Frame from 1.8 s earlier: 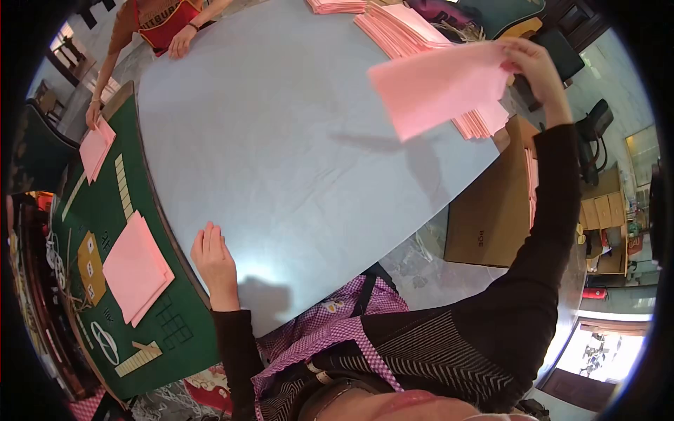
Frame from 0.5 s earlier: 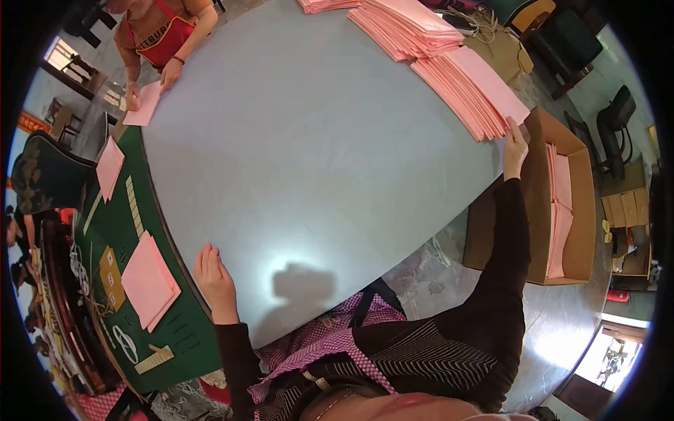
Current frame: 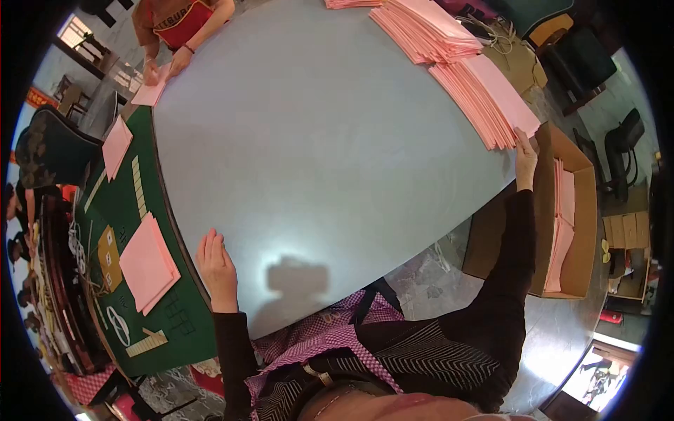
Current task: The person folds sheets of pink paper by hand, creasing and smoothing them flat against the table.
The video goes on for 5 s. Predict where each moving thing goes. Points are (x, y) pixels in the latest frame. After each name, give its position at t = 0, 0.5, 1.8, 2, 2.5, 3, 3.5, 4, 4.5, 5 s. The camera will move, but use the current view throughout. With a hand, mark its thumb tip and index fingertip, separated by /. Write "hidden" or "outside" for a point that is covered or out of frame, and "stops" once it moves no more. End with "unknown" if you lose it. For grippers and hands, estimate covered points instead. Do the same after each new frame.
left hand: (219, 246)/(219, 235) (220, 246)/(219, 235) (170, 282)/(156, 276) (174, 280)/(162, 274) (172, 279)/(163, 276) (172, 282)/(166, 274) (171, 284)/(169, 279) (166, 288)/(151, 279) (148, 305)/(147, 307) (145, 310)/(139, 306)
right hand: (517, 141)/(516, 128) (519, 143)/(517, 129) (237, 259)/(223, 267) (238, 263)/(226, 269) (239, 265)/(227, 270) (239, 265)/(228, 270) (235, 267)/(224, 270) (167, 290)/(161, 283) (170, 281)/(162, 274) (155, 272)/(155, 269)

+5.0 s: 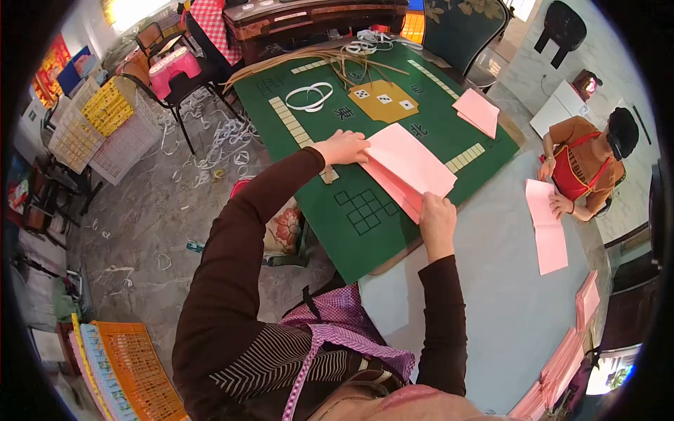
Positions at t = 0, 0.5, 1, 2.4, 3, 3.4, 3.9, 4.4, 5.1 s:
pink paper sheet: (410, 164) (413, 177) (489, 236) (473, 305) (475, 303) (480, 307) (504, 316) (479, 309) (465, 302)
left hand: (365, 162)/(365, 151) (372, 159)/(372, 156) (442, 206)/(448, 203) (426, 301)/(437, 287) (426, 299)/(440, 287) (428, 297)/(444, 285) (456, 327)/(471, 305) (437, 303)/(445, 300) (428, 289)/(435, 286)
right hand: (426, 201)/(426, 199) (457, 195)/(454, 193) (519, 274)/(518, 265) (502, 326)/(503, 324) (505, 316)/(504, 316) (509, 322)/(503, 322) (495, 344)/(497, 342) (411, 335)/(418, 329) (469, 332)/(490, 324)

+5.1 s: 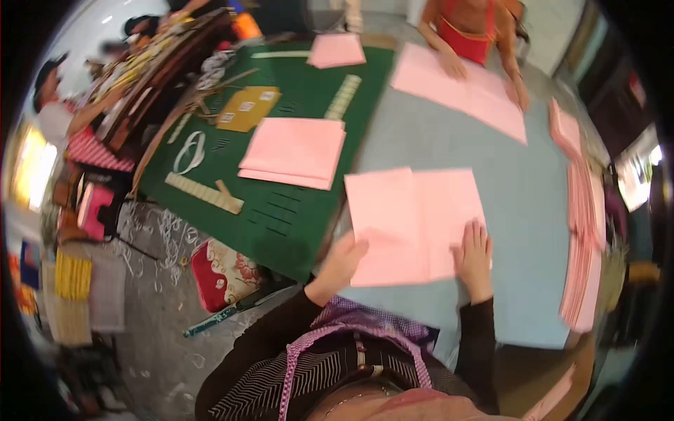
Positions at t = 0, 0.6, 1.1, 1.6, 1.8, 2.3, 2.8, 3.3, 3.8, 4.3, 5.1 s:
pink paper sheet: (417, 226) (445, 223) (444, 215) (430, 212) (427, 218) (433, 215) (444, 218) (437, 216) (428, 216) stops
left hand: (367, 241)/(376, 233) (389, 210)/(392, 196) (384, 205)/(381, 181) (384, 202)/(386, 179) (380, 205)/(377, 175) (382, 207)/(381, 180) (385, 206)/(377, 182) (378, 190)/(381, 183) (374, 183)/(383, 183) (367, 183)/(380, 185) (368, 183)/(379, 187)
right hand: (456, 246)/(471, 224) (476, 247)/(493, 232) (476, 243)/(493, 228) (425, 197)/(426, 182) (390, 170)/(393, 160) (375, 159)/(383, 153) (381, 159)/(382, 153) (375, 158)/(374, 153) (372, 159)/(371, 151) (365, 157)/(363, 147) (365, 160)/(363, 154)

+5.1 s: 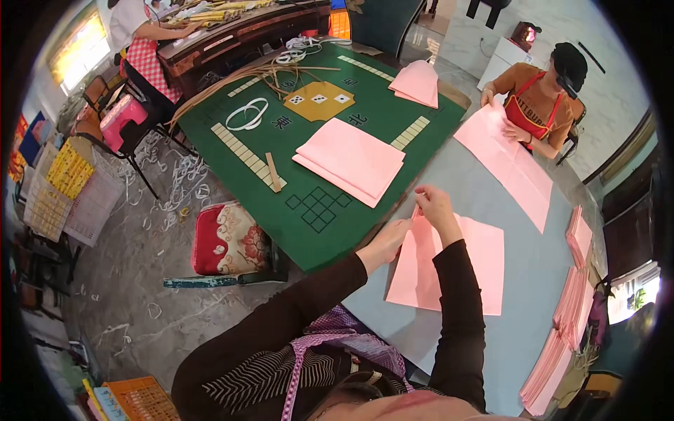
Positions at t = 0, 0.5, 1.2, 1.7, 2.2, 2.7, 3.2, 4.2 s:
pink paper sheet: (449, 263) (447, 262) (459, 237) (502, 240) (492, 266) (486, 266) stops
left hand: (412, 218)/(417, 225) (409, 222)/(411, 230) (406, 203)/(410, 205) (427, 233)/(429, 229) (424, 256)/(427, 252) (404, 256)/(409, 255) (401, 258)/(399, 258) (390, 260)/(395, 247)
right hand: (417, 196)/(416, 191) (415, 196)/(415, 191) (505, 165)/(503, 155) (579, 285)/(580, 280) (517, 351)/(517, 348) (513, 355)/(511, 353) (512, 356)/(512, 354) (512, 358)/(514, 359)

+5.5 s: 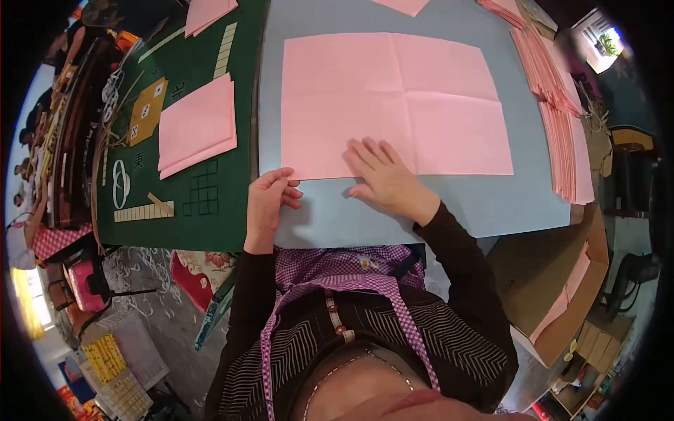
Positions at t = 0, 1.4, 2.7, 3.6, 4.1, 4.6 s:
left hand: (285, 177)/(292, 171) (400, 154)/(385, 117) (325, 156)/(299, 126) (325, 156)/(299, 127) unknown

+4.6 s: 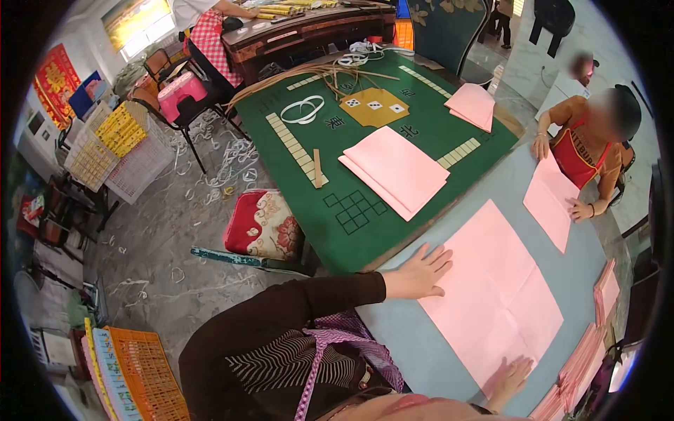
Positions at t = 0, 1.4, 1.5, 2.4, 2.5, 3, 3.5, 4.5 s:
right hand: (514, 363)/(528, 360) (502, 374)/(515, 369) (500, 376)/(511, 372) (519, 277)/(530, 264) (537, 306)/(542, 295) (505, 315)/(520, 303) (497, 320)/(516, 311) (489, 322)/(505, 311)

